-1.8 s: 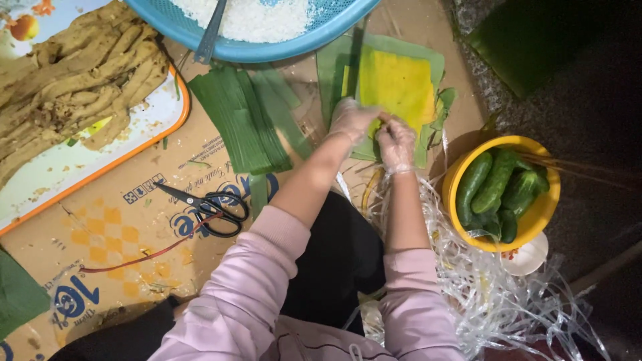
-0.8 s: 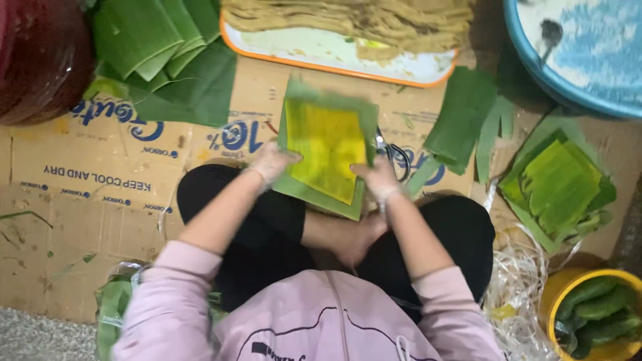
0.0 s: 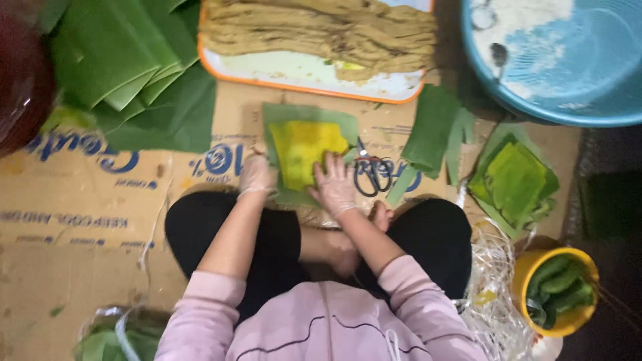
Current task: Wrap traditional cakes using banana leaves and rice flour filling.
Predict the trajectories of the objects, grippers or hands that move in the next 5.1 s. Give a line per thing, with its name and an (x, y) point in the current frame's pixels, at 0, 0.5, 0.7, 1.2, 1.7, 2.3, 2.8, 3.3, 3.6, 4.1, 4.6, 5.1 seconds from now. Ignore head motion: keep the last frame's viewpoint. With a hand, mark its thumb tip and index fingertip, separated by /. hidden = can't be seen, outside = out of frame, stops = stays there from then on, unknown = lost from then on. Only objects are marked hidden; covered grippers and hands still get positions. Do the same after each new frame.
stack of green and yellow banana leaf wrappers: (309, 152) (306, 175) (310, 164) (312, 164) stops
metal rice spoon: (499, 63) (499, 63) (499, 63) (499, 63) (499, 63) (499, 63) (499, 63) (499, 63) (499, 63) (547, 44) (550, 64) (567, 66)
left hand: (272, 170)/(265, 168) (279, 159)/(281, 173) (316, 196)/(317, 177) (321, 176)/(313, 184) (310, 171)/(304, 178) (315, 173)/(307, 176) (311, 173)/(308, 175) (319, 174)/(319, 159) (317, 175)/(312, 167) (310, 154)/(310, 145) (309, 154)/(308, 148) (310, 155)/(311, 151)
right hand: (309, 190)/(316, 164) (475, 141)/(491, 138) (371, 187)/(376, 178) (300, 207)/(303, 199) (318, 184)/(321, 182) (345, 191)/(346, 179) (328, 184)/(328, 168) (362, 171)/(365, 163) (479, 114)/(528, 88) (553, 65)/(552, 53) (591, 72)/(587, 68) (620, 78)/(614, 74)

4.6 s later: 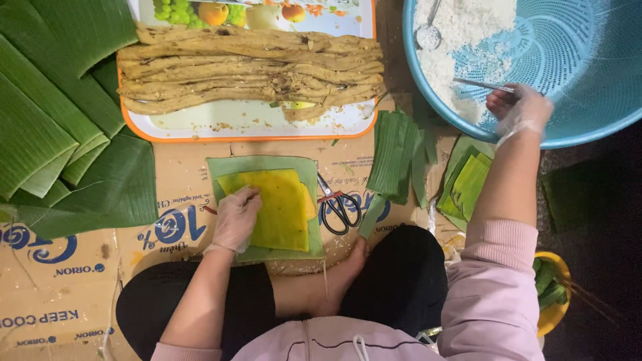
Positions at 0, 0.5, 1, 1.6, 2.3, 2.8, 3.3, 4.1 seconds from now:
stack of green and yellow banana leaf wrappers: (268, 208) (266, 206) (272, 196) (279, 195) (279, 196) (282, 195) (273, 201) (272, 200)
metal rice spoon: (481, 85) (497, 86) (398, 136) (306, 214) (305, 204) (317, 212) (492, 74) (448, 81)
left hand: (257, 200)/(256, 192) (259, 201)/(260, 193) (243, 197)/(246, 186) (268, 210)/(274, 207) (269, 211)/(274, 209) (270, 212)/(273, 213) (271, 213)/(266, 220) (277, 214)/(280, 218)
right hand: (519, 86)/(514, 83) (544, 94)/(539, 90) (452, 141)/(451, 136) (333, 221)/(326, 215) (333, 227)/(325, 213) (359, 218)/(358, 212) (490, 100)/(497, 79) (332, 118)/(332, 102)

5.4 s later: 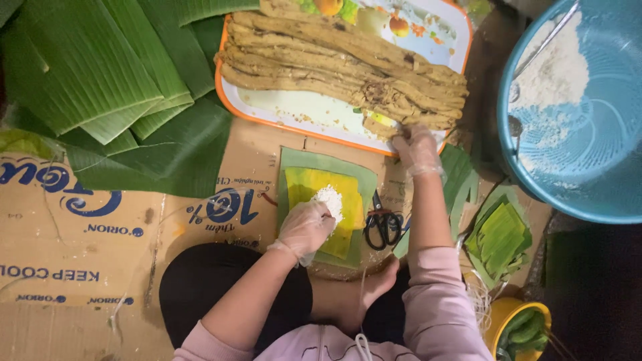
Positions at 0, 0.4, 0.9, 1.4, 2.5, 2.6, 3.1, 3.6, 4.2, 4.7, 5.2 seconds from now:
piece of tan bean paste filling: (409, 131) (405, 130) (421, 130) (380, 123) (332, 212) (331, 213) (329, 222) (333, 213) (335, 215) (335, 217) (341, 210)
left hand: (332, 221)/(329, 223) (331, 220)/(329, 222) (331, 219)/(329, 220) (331, 219)/(329, 218) (319, 201)/(317, 198) (319, 201)/(317, 198) (317, 211)/(311, 214) (331, 207)/(332, 198) (331, 207)/(326, 205) (335, 209)/(330, 203) (326, 191)/(326, 195)
right hand: (392, 141)/(402, 138) (392, 135)/(397, 130) (403, 140)/(416, 141) (371, 142)/(384, 131) (330, 215)/(333, 214) (330, 218)/(333, 215) (331, 242)/(333, 235) (324, 236)/(321, 224) (325, 235)/(322, 225) (338, 229)/(333, 222) (421, 205)/(430, 205)

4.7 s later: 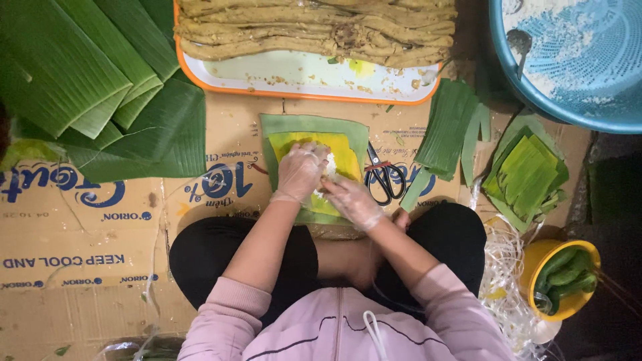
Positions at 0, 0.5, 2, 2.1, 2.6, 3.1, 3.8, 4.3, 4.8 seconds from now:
stack of green and yellow banana leaf wrappers: (315, 166) (311, 163) (312, 163) (311, 163) (312, 161) (308, 158) (314, 152) stops
metal rice spoon: (522, 53) (522, 53) (535, 45) (536, 50) (577, 50) (572, 47) (360, 164) (339, 174) (338, 171)
left hand: (328, 164)/(323, 159) (311, 145)/(314, 150) (312, 150)/(312, 142) (313, 150)/(312, 142) (311, 149)/(310, 144) (307, 150)/(310, 154) (304, 158)/(309, 157) (307, 162)/(308, 164) (305, 164)/(307, 169)
right hand: (333, 184)/(327, 177) (417, 145)/(426, 143) (568, 42)/(566, 42) (574, 47)/(571, 50) (619, 56)/(616, 50) (628, 62)/(622, 57) (398, 171)/(390, 164) (357, 202)/(353, 190) (355, 225)/(345, 202)

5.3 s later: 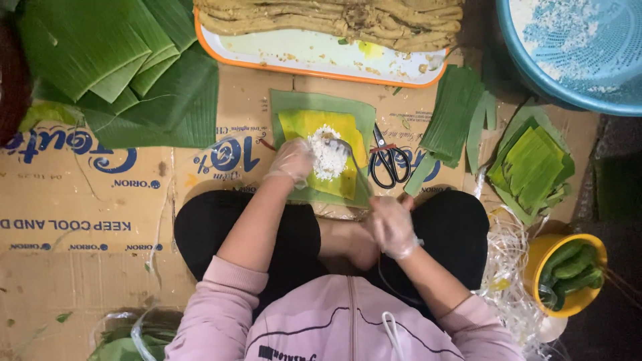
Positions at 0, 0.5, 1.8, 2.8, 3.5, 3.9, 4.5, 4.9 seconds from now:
stack of green and yellow banana leaf wrappers: (322, 148) (316, 154) (323, 142) (318, 145) (324, 134) (321, 131) (329, 140) (328, 142)
metal rice spoon: (356, 168) (619, 45) (366, 149) (587, 49) (540, 33) stops
left hand: (312, 159)/(313, 167) (319, 160)/(301, 172) (312, 142)/(317, 137) (320, 134)/(312, 143) (329, 147)/(323, 144) (286, 143)/(280, 148) (305, 146)/(296, 139) (315, 150)/(310, 150)
right hand: (374, 213)/(371, 198) (613, 72)/(618, 56) (401, 175)/(393, 168) (580, 101)/(588, 81) (357, 148)/(363, 128) (352, 145)/(364, 142) (353, 146)/(355, 147) (347, 145)/(340, 145)

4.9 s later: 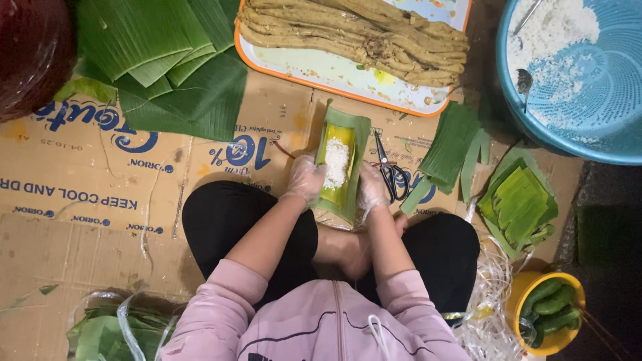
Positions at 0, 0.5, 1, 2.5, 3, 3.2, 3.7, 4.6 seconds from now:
stack of green and yellow banana leaf wrappers: (339, 162) (341, 164) (341, 164) (334, 164) (328, 162) (329, 165) (322, 163) (321, 162)
right hand: (356, 166)/(350, 166) (357, 166)/(354, 163) (354, 167)/(350, 163) (337, 170)/(335, 154) (324, 166)/(319, 153) (323, 168)/(318, 156) (317, 166)/(313, 157) (322, 181)/(317, 159)

